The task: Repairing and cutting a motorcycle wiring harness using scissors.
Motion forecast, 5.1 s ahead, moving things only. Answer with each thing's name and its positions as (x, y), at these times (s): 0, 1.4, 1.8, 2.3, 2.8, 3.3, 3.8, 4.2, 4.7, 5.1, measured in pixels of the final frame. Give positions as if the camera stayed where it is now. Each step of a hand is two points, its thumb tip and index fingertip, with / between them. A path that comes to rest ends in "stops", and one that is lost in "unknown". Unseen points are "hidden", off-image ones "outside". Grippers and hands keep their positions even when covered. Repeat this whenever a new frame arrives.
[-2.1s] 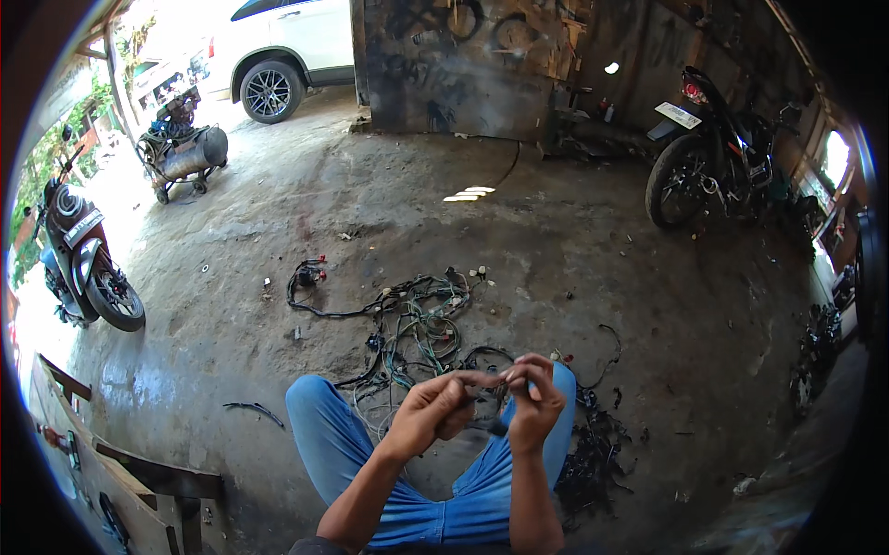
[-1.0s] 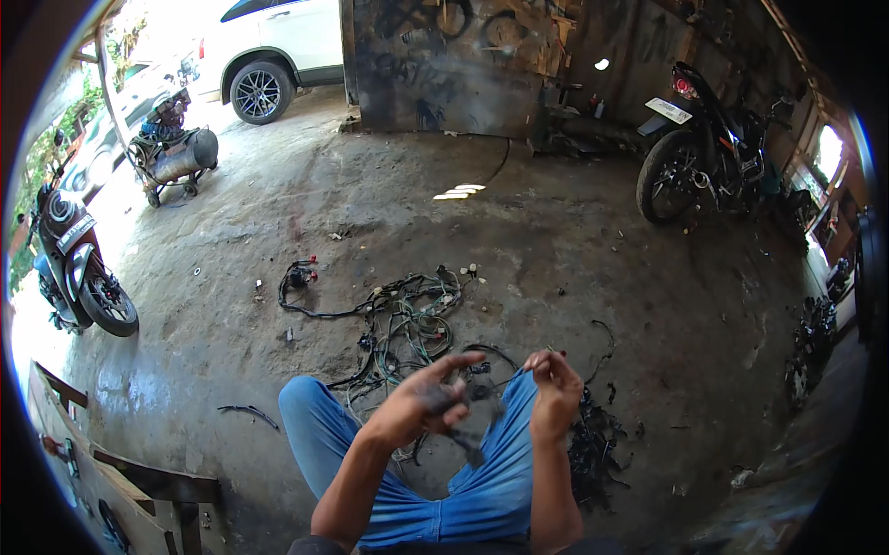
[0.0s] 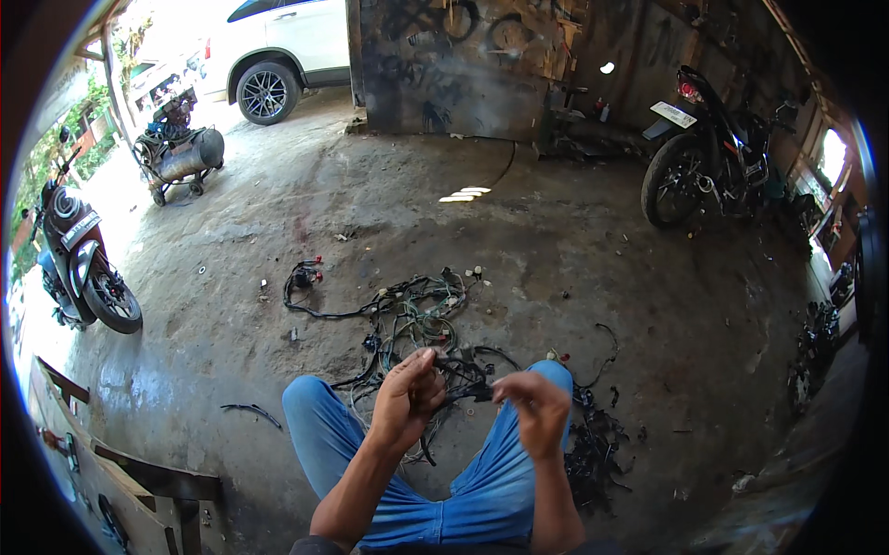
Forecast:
strip of black electrical tape: (489, 394) (512, 402) (565, 362) (568, 365) (570, 368) (524, 395) (487, 382) (473, 404) (508, 369) (526, 368)
left hand: (425, 352)/(432, 360) (438, 349)/(459, 356) (468, 411)/(473, 405) (391, 333)/(411, 340) (424, 366)/(437, 384) (375, 339)/(390, 344) (449, 383)/(445, 370) (416, 352)/(433, 357) (458, 377)/(464, 373) (448, 385)/(462, 373)
right hand: (501, 391)/(496, 383) (545, 381)/(544, 383) (596, 338)/(594, 337) (533, 387)/(534, 384) (609, 348)/(617, 347) (530, 402)/(522, 396) (490, 390)/(501, 379) (477, 396)/(491, 404) (513, 370)/(533, 375) (532, 364)/(549, 375)

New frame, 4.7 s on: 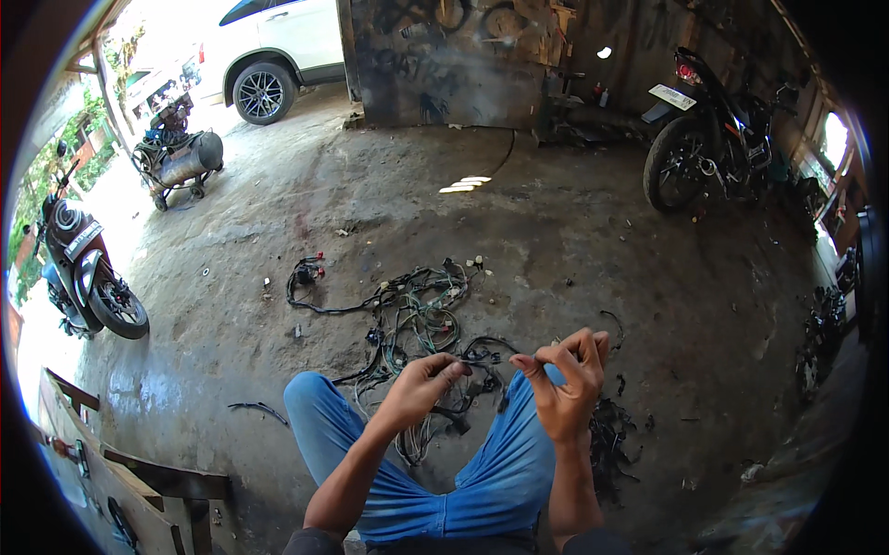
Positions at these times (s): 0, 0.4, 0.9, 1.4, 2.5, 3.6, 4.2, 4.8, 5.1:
strip of black electrical tape: (508, 361) (529, 359) (506, 380) (521, 358) (517, 371) (600, 301) (482, 373) (483, 361) (489, 367)
left hand: (460, 369)/(467, 365) (449, 377)/(463, 365) (409, 341)/(428, 341) (434, 354)/(448, 366) (418, 341)/(428, 341) (460, 407)/(461, 395) (420, 356)/(434, 366) (444, 358)/(458, 364) (424, 366)/(448, 366)
right hand: (514, 362)/(534, 366) (534, 355)/(553, 365) (511, 374)/(535, 395) (524, 358)/(550, 380) (514, 365)/(543, 389) (603, 293)/(619, 321) (487, 379)/(514, 343) (484, 374)/(497, 364) (486, 371)/(513, 375)

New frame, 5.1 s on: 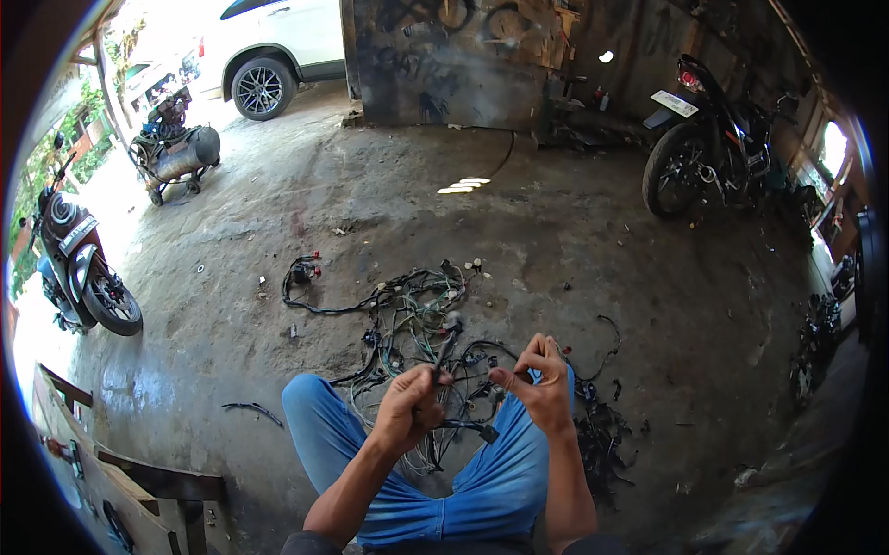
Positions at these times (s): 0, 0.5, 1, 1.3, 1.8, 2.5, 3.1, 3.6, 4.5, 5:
motorcycle wiring harness: (417, 340) (422, 343) (414, 334) (412, 328) (426, 325) (424, 332) (440, 336) (426, 337) (422, 330) (428, 328)
strip of black electrical tape: (492, 373) (636, 298) hidden hidden hidden hidden hidden hidden hidden hidden
left hand: (426, 372)/(450, 372) (439, 404)/(446, 383) (424, 371)/(434, 328) (431, 369)/(435, 311) (437, 349)/(416, 280) (513, 414)/(476, 322) (431, 372)/(396, 320) (453, 395)/(474, 395) (407, 330)/(427, 316) (441, 357)/(440, 341)
right hand: (489, 378)/(515, 382) (642, 292)/(639, 320) (614, 431)/(623, 414) (615, 459)/(623, 448) (483, 402)/(477, 374) (454, 403)/(438, 394) (509, 357)/(473, 350) (525, 291)/(496, 289) (453, 394)/(449, 380) (518, 406)/(530, 379)

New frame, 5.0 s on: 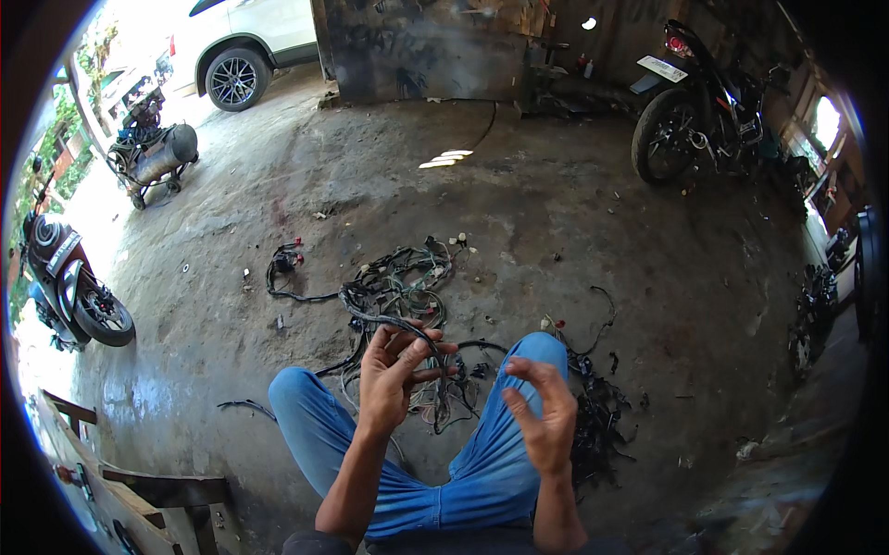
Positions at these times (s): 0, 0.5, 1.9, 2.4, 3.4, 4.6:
motorcycle wiring harness: (406, 312) (395, 320) (394, 319) (394, 326) (391, 331) (397, 323)
left hand: (421, 343)/(420, 325) (444, 372)/(441, 348) (406, 362)/(404, 345) (396, 353)/(416, 382) (386, 378)/(403, 428) (413, 379)/(415, 392)
right hand: (506, 391)/(518, 362) (455, 388)/(463, 369) (449, 359)/(453, 351) (431, 383)/(433, 367) (427, 365)/(423, 373) (439, 386)/(438, 380)

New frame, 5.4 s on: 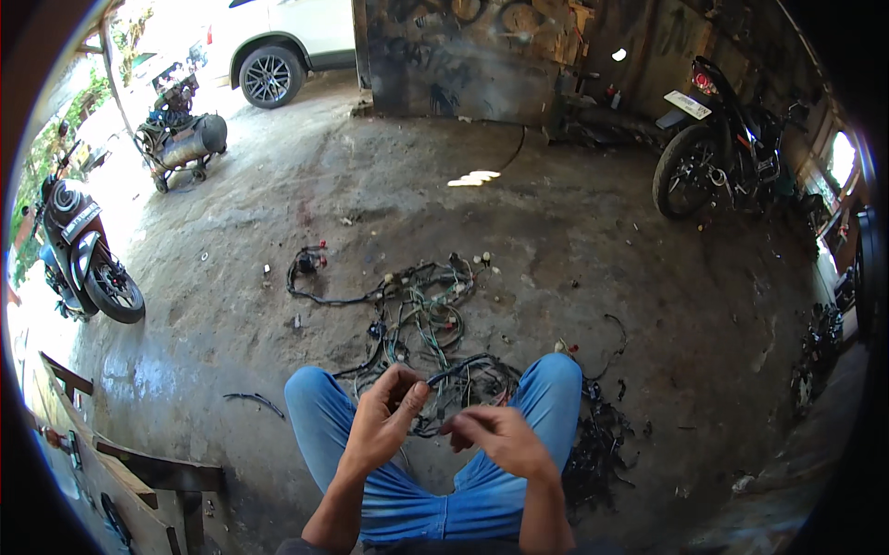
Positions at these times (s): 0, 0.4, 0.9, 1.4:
left hand: (428, 388)/(427, 392) (460, 425)/(455, 414) (445, 389)/(443, 392) (453, 397)/(454, 387)
right hand: (464, 409)/(451, 417) (462, 406)/(465, 397) (456, 407)/(461, 395) (472, 391)/(478, 387)

